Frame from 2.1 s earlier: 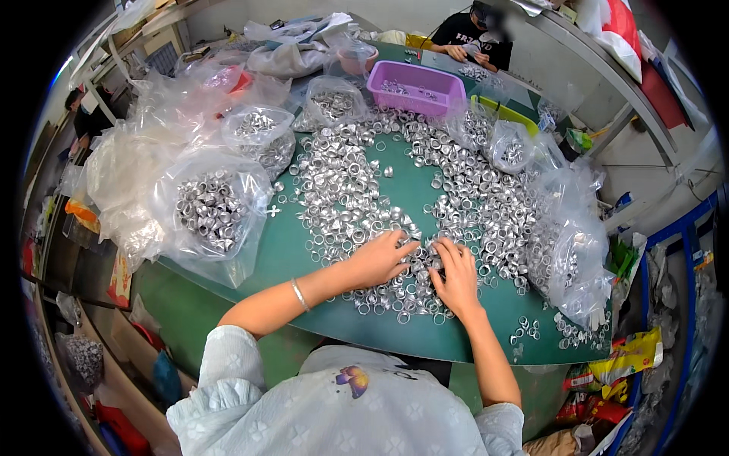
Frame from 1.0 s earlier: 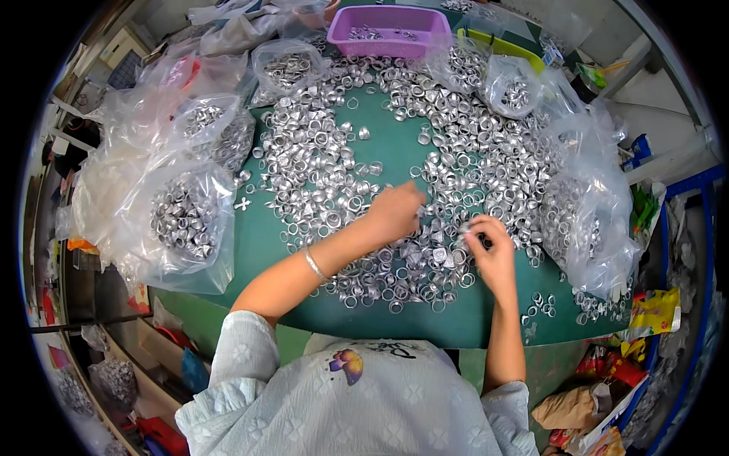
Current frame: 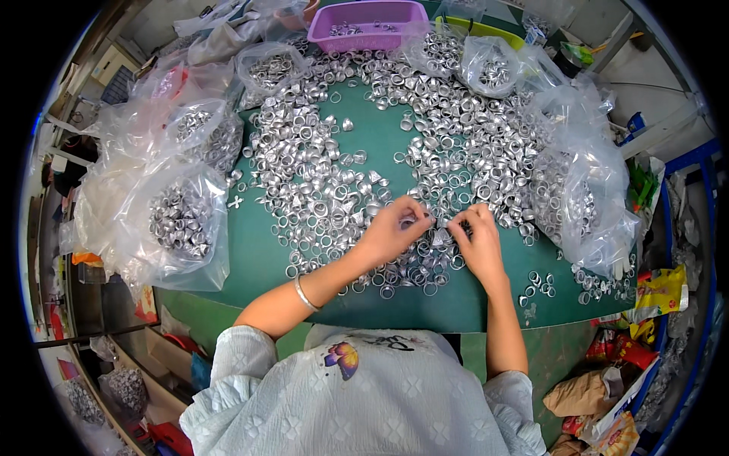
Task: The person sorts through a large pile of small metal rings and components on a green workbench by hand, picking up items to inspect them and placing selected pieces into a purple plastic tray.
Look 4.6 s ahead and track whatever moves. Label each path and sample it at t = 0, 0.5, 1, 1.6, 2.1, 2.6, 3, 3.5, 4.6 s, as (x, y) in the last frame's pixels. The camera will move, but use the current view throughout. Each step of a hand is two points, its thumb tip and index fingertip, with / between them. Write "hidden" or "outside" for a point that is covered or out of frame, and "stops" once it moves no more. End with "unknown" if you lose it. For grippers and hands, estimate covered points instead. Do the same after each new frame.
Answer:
handful of silver rings: (410, 220) (425, 249) (428, 239) (421, 239) (391, 235) (401, 203) (407, 182) (369, 181) (345, 192)
handful of silver rings: (465, 228) (469, 225) (469, 244) (476, 244) (484, 237) (473, 242) (442, 222) (447, 207) (425, 208)
left hand: (425, 223)/(422, 219) (439, 231)/(448, 228) (447, 252)/(449, 231) (433, 247)/(430, 223) (410, 211)/(420, 221) (407, 203)/(411, 191) (408, 183)/(411, 177) (381, 182)/(382, 169) (348, 159)/(354, 180)
right hand: (453, 226)/(460, 220) (463, 228)/(464, 225) (454, 243)/(456, 239) (465, 245)/(467, 232) (474, 236)/(481, 234) (464, 218)/(462, 222) (430, 221)/(441, 221) (435, 206)/(436, 197) (409, 217)/(415, 200)

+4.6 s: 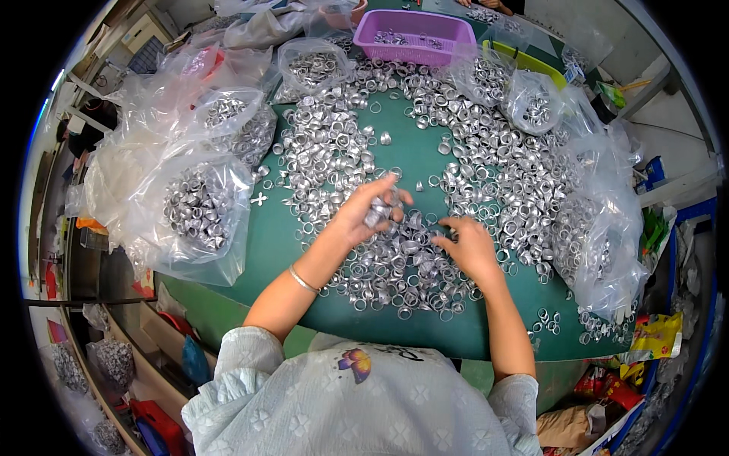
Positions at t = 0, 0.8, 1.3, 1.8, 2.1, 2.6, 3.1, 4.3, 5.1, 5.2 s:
handful of silver rings: (379, 210) (407, 206) (407, 265) (409, 270) (407, 264) (276, 227) (177, 188) hidden hidden hidden
handful of silver rings: (451, 235) (482, 241) (455, 254) hidden hidden hidden hidden hidden hidden hidden
handful of silver rings: hidden hidden hidden hidden hidden hidden hidden (456, 268) (435, 263) (426, 258)
left hand: (386, 177)/(389, 199) (414, 220)/(417, 206) (407, 232)/(432, 234) (395, 241)/(421, 232) (402, 241)/(418, 228) (256, 218)/(261, 207) (183, 179)/(172, 178) (399, 260)/(404, 241) (392, 258)/(399, 240) (382, 242)/(392, 233)
right hand: (435, 242)/(442, 225) (493, 219)/(473, 212) (463, 230)/(454, 224) (410, 261)/(418, 244) (378, 270)/(405, 230) (416, 259)/(422, 232) (422, 261)/(419, 251) (439, 260)/(451, 259) (422, 265)/(430, 251) (420, 266)/(428, 246)

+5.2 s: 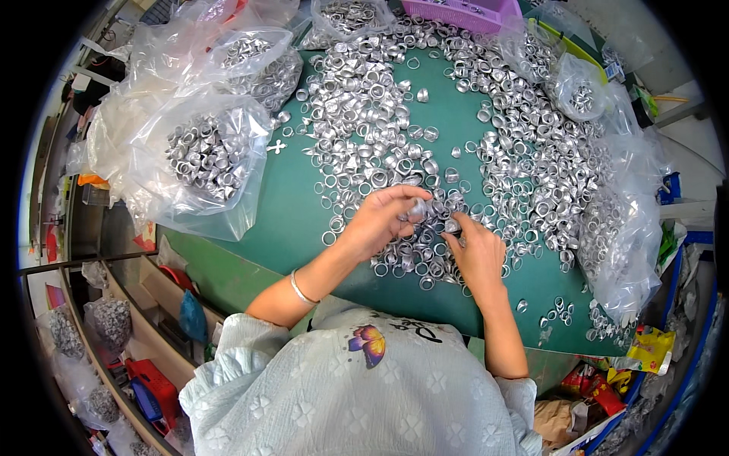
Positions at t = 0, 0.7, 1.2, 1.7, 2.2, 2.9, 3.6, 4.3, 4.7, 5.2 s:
handful of silver rings: (413, 211) (401, 193) (391, 180) (384, 166) (387, 176) (391, 191) (392, 219) hidden hidden hidden
handful of silver rings: (454, 228) (470, 181) (489, 184) (442, 180) (491, 177) (471, 195) hidden hidden hidden hidden
left hand: (414, 205)/(425, 196) (428, 171)/(430, 167) (394, 148)/(406, 160) (402, 168)/(403, 162) (415, 192)/(411, 174) (397, 172)/(417, 174) (386, 183)/(403, 187) (211, 127)/(193, 123) (221, 137)/(204, 128) (222, 154)/(226, 142)
right hand: (447, 236)/(458, 215) (457, 180)/(460, 172) (495, 163)/(483, 156) (438, 186)/(441, 177) (499, 163)/(488, 148) (469, 176)/(460, 164) (404, 230)/(407, 200) (440, 188)/(449, 186) (535, 195)/(523, 192) (661, 174)/(661, 167)

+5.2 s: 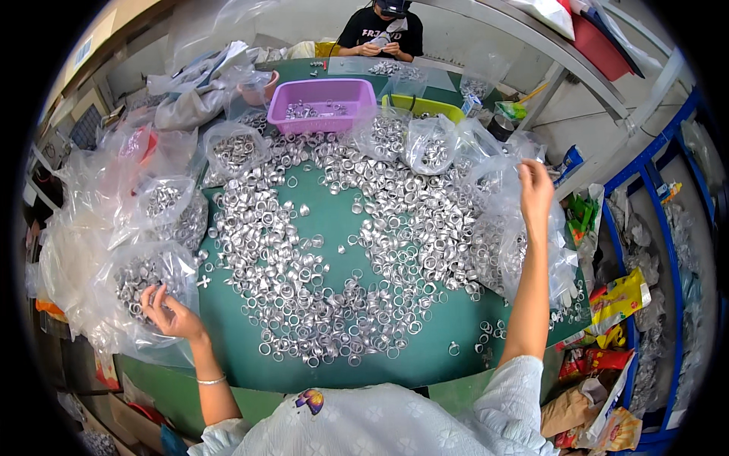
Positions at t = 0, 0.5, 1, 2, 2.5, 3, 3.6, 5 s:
handful of silver rings: hidden hidden hidden (419, 297) (414, 297) hidden hidden (329, 256)
left hand: (161, 297)/(163, 287) (305, 309)/(305, 286) (325, 334)/(329, 319) (326, 298)/(325, 271) (329, 314)/(327, 295) (298, 297)/(310, 300) (288, 304)/(287, 286) (289, 282)/(291, 275)
right hand: (521, 170)/(521, 164) (408, 329)/(403, 314) (355, 307)/(352, 287) (422, 283)/(415, 279) (404, 301)/(406, 284) (381, 293)/(380, 286) (348, 282)/(339, 273) (322, 259)/(325, 250)

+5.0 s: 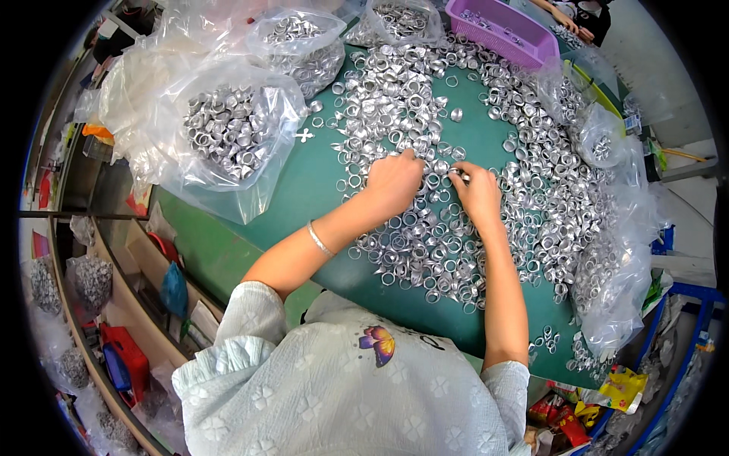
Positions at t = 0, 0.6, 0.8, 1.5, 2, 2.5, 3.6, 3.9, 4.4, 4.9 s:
handful of silver rings: hidden (402, 198) (397, 199) (400, 191) (403, 184) (419, 212) (417, 205) (412, 198) (417, 227) (278, 148)
handful of silver rings: (461, 176) (453, 170) (491, 178) (487, 166) (456, 154) (436, 205) hidden hidden hidden hidden
left hand: (408, 179)/(413, 173) (407, 191)/(427, 183) (414, 180)/(418, 180) (424, 196)/(417, 182) (400, 156)/(421, 165) (415, 170)/(441, 187) (410, 179)/(436, 169) (407, 175)/(427, 168) (412, 193)/(438, 202) (253, 132)/(266, 127)
right hand: (454, 175)/(459, 167) (439, 165)/(446, 167) (489, 153)/(486, 163) (492, 146)/(487, 145) (453, 156)/(452, 145) (430, 203)/(431, 189) (432, 231)/(433, 215) (444, 230)/(449, 216) (411, 220)/(419, 201) (412, 233)/(415, 206)

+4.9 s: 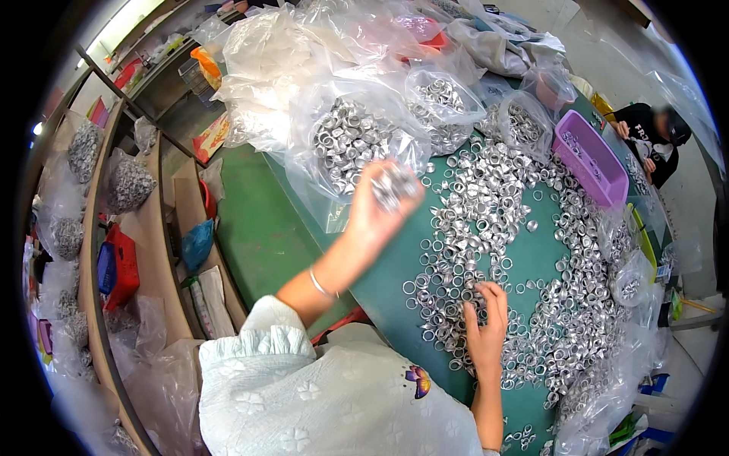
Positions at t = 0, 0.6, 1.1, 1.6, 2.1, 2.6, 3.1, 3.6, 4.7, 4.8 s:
handful of silver rings: hidden hidden hidden hidden (516, 375) (502, 368) (515, 375) (529, 382) (515, 382) (506, 375)
left hand: (380, 162)/(393, 164) (349, 121)/(334, 101) (423, 343)/(457, 307) (447, 318)/(469, 295) (470, 343)/(481, 337) (489, 337)/(501, 330) (484, 344)/(493, 340) (485, 340)/(486, 337) (488, 313)/(501, 318) (486, 318)/(489, 325)
right hand: (467, 305)/(479, 285) (507, 333)/(513, 323) (457, 376)/(493, 357) (485, 361)/(508, 348) (513, 376)/(523, 369) (499, 366)/(507, 363) (529, 374)/(529, 374) (540, 380)/(533, 371) (513, 366)/(507, 361) (502, 359)/(502, 355)

